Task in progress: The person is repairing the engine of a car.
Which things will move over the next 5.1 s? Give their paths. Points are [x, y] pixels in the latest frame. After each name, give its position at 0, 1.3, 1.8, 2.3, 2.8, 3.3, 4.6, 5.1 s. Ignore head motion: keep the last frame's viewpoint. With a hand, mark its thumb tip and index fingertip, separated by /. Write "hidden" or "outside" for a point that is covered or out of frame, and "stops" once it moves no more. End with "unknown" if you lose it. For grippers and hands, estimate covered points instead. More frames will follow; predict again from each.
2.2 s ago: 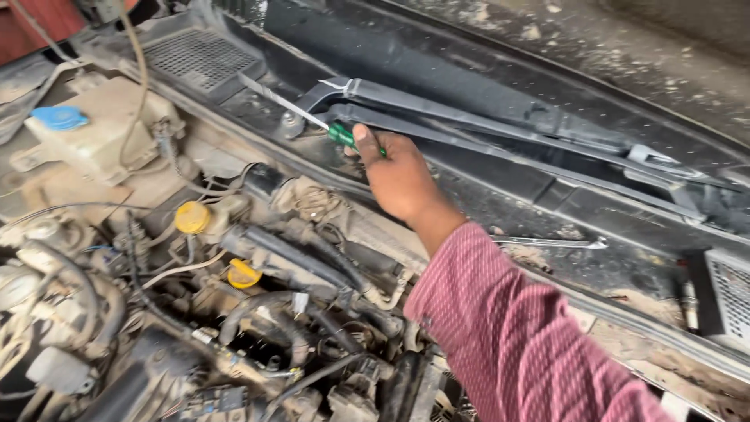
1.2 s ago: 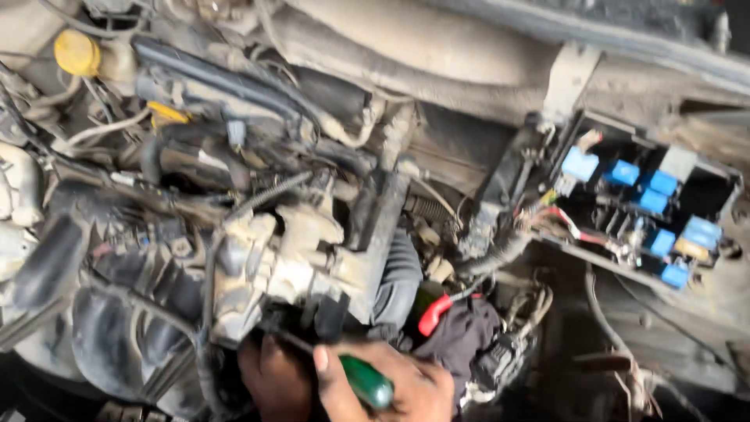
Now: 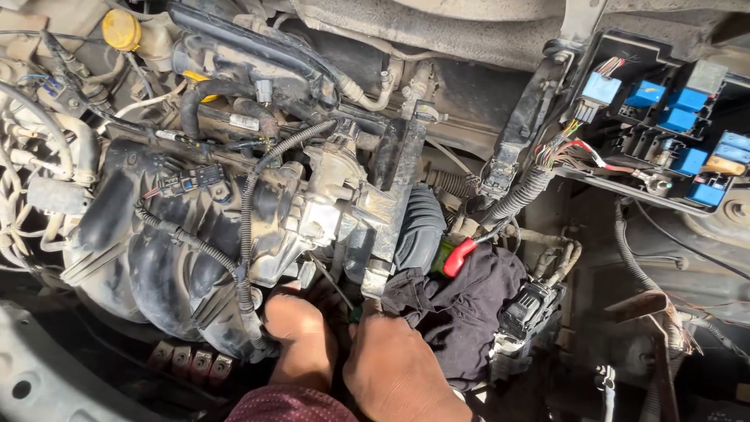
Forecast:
green-handled screwdriver: [347, 301] [331, 313] [321, 350] [306, 352] [295, 353] [306, 354] [281, 362] [287, 351]
left hand: [325, 153]/[325, 170] [289, 264]/[281, 268] [304, 281]/[317, 290] [315, 276]/[310, 271] [310, 264]/[302, 252] [313, 275]/[315, 287] [287, 302]/[310, 286] [287, 303]/[299, 280]
right hand: [349, 332]/[366, 335] [329, 329]/[345, 341] [327, 333]/[323, 373] [303, 355]/[315, 354] [265, 383]/[294, 368] [282, 380]/[320, 353] [278, 358]/[307, 372] [263, 377]/[286, 390]

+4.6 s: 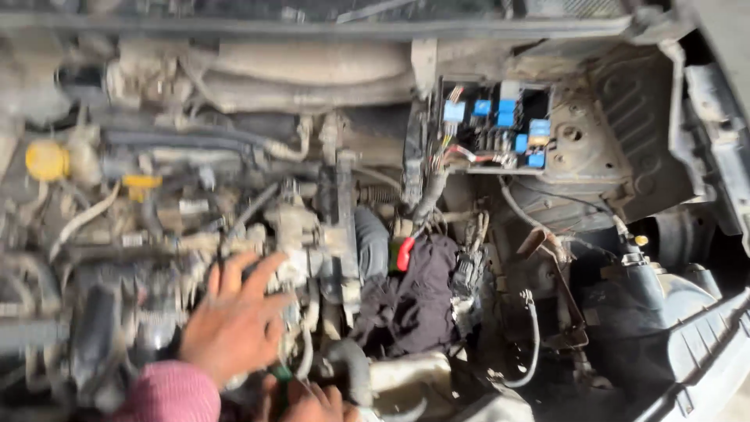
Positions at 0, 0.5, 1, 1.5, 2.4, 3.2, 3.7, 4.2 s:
green-handled screwdriver: [281, 367] [285, 348] [288, 363] [296, 357] [291, 355] [288, 355] [279, 353] [274, 358]
left hand: [271, 317]/[283, 301] [272, 314]/[275, 296] [278, 318]/[280, 293] [278, 308]/[281, 286] [280, 311]/[271, 298] [274, 311]/[265, 302] [270, 303]/[264, 293] [269, 313]/[265, 291]
right hand: [278, 364]/[304, 367] [274, 372]/[294, 378] [281, 354]/[296, 380] [289, 349]/[298, 369] [282, 358]/[287, 390] [278, 355]/[286, 389] [267, 360]/[294, 350] [261, 363]/[274, 371]

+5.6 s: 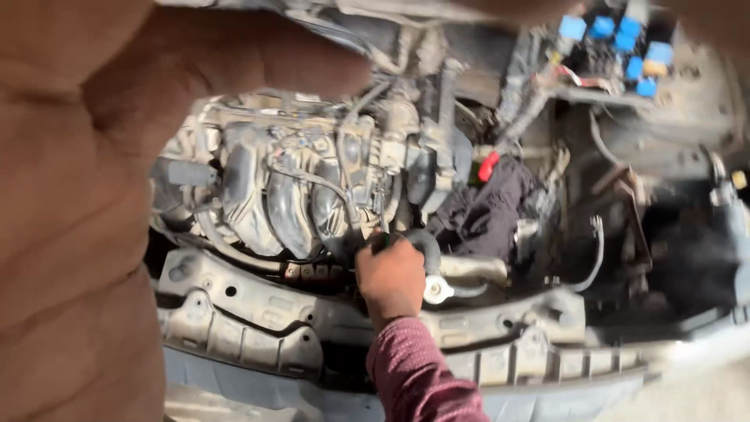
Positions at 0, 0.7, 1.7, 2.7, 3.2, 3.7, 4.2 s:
green-handled screwdriver: [386, 234] [375, 236] [378, 229] [377, 224] [383, 221] [382, 218] [379, 214]
left hand: [348, 103]/[350, 64] [364, 206]/[366, 179] [367, 227]/[365, 181] [370, 200]/[373, 172] [377, 200]/[371, 178] stops
right hand: [370, 227]/[380, 244] [367, 230]/[372, 245] [373, 231]/[379, 246] [367, 233]/[378, 245] [382, 231]/[387, 244] [373, 233]/[387, 233] [366, 232]/[384, 212]

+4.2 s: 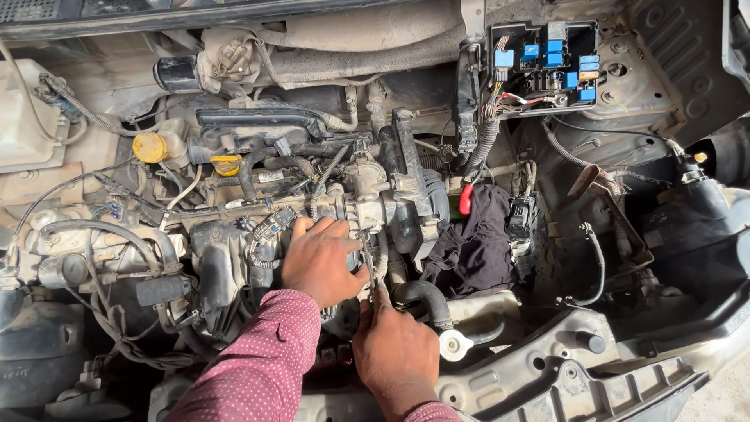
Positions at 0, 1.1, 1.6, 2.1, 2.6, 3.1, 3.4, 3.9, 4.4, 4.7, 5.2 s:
left hand: [366, 269]/[356, 255] [368, 279]/[353, 253] [369, 280]/[352, 256] [376, 281]/[352, 254] [376, 282]/[353, 252] [377, 278]/[352, 254] [377, 284]/[353, 249] [376, 278]/[358, 242] stops
right hand: [365, 312]/[378, 284] [363, 320]/[385, 281] [373, 312]/[391, 291] [360, 321]/[379, 292] [365, 314]/[382, 291] [365, 313]/[378, 275] [363, 314]/[378, 283] [374, 298]/[389, 297] [376, 303]/[388, 284] [376, 303]/[395, 288] [380, 292]/[397, 299]

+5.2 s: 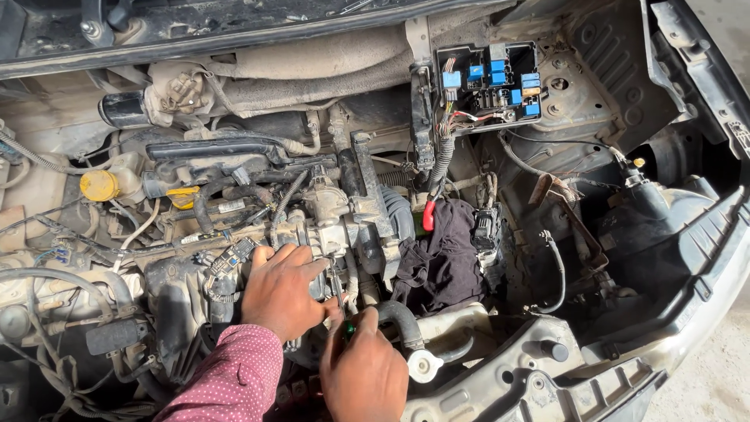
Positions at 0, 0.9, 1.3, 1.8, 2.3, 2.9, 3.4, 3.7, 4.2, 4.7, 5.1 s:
left hand: [341, 303]/[326, 265] [342, 300]/[326, 264] [342, 300]/[326, 266] [342, 295]/[327, 262] [337, 294]/[327, 263] stops
right hand: [346, 317]/[364, 323] [335, 332]/[361, 329] [345, 326]/[357, 337] [339, 322]/[369, 331] [348, 317]/[362, 340] [342, 319]/[355, 339] [335, 318]/[367, 334] [352, 312]/[357, 345] [344, 317]/[357, 333] [348, 311]/[370, 325] [350, 312]/[365, 338]

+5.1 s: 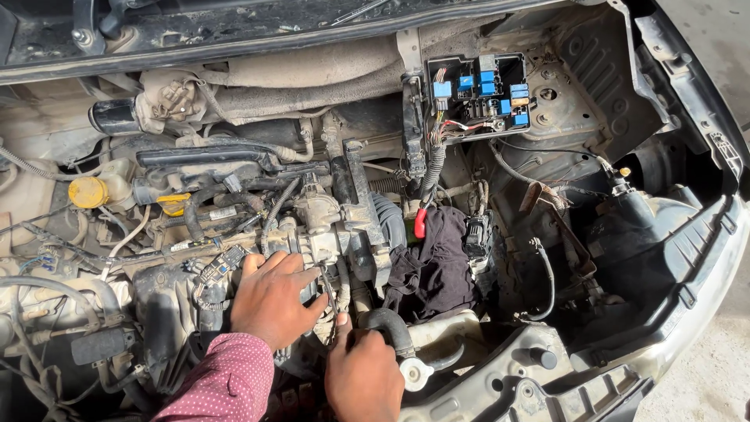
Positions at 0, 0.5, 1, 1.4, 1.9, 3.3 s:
right hand: [339, 319]/[354, 345] [333, 316]/[357, 331] [330, 318]/[348, 344] [328, 319]/[349, 341] [334, 334]/[347, 319] [328, 355]/[355, 362]

